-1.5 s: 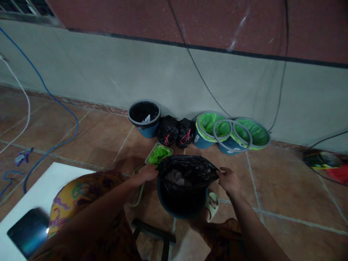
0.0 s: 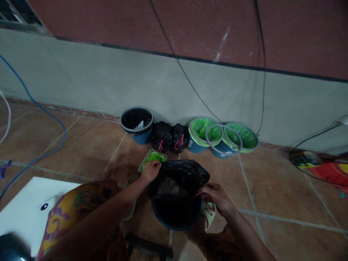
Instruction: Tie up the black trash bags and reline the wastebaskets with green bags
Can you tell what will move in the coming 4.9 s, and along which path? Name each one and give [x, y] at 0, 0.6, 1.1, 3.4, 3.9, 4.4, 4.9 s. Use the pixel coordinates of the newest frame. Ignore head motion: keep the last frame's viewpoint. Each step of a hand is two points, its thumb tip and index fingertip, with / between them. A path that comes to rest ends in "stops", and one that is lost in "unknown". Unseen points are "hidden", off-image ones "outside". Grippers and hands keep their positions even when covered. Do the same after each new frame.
black trash bag with red drawstring: [178, 184] [182, 185] [183, 185] [181, 201] stops
left hand: [160, 164]/[162, 167] [152, 158]/[154, 162] [155, 156]/[154, 160] unknown
right hand: [201, 190]/[201, 191] [222, 195]/[221, 194] [226, 185]/[226, 189] [199, 180]/[196, 177] [206, 166]/[204, 162] [214, 160]/[216, 158] [202, 160]/[201, 156]

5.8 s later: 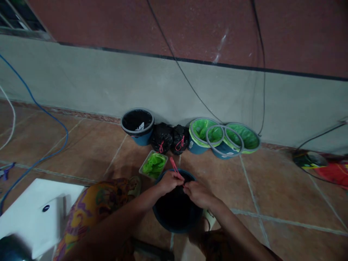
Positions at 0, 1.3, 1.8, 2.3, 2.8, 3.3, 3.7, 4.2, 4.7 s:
left hand: [184, 183]/[185, 184] [184, 177]/[184, 181] [180, 184]/[177, 190] [183, 178]/[181, 184] [188, 186]/[186, 190] [185, 180]/[183, 185] [184, 180]/[182, 181] [179, 187]/[182, 186] [178, 185]/[184, 186]
right hand: [185, 189]/[185, 195] [192, 175]/[189, 179] [198, 184]/[201, 191] [195, 178]/[196, 186] [182, 178]/[185, 188] [183, 175]/[178, 175] [187, 178]/[185, 184] [186, 190]/[183, 193] [183, 185]/[174, 185]

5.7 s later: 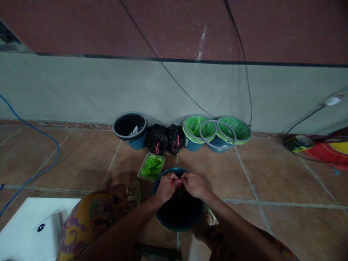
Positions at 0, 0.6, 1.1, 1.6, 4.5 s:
black trash bag with red drawstring: [179, 202] [180, 202] [179, 203] [179, 204] [166, 125]
left hand: [179, 181]/[179, 183] [174, 188]/[176, 190] [181, 187]/[181, 191] [181, 187]/[180, 196] [158, 136]/[155, 125]
right hand: [184, 179]/[181, 182] [191, 180]/[189, 182] [186, 181]/[183, 184] unknown

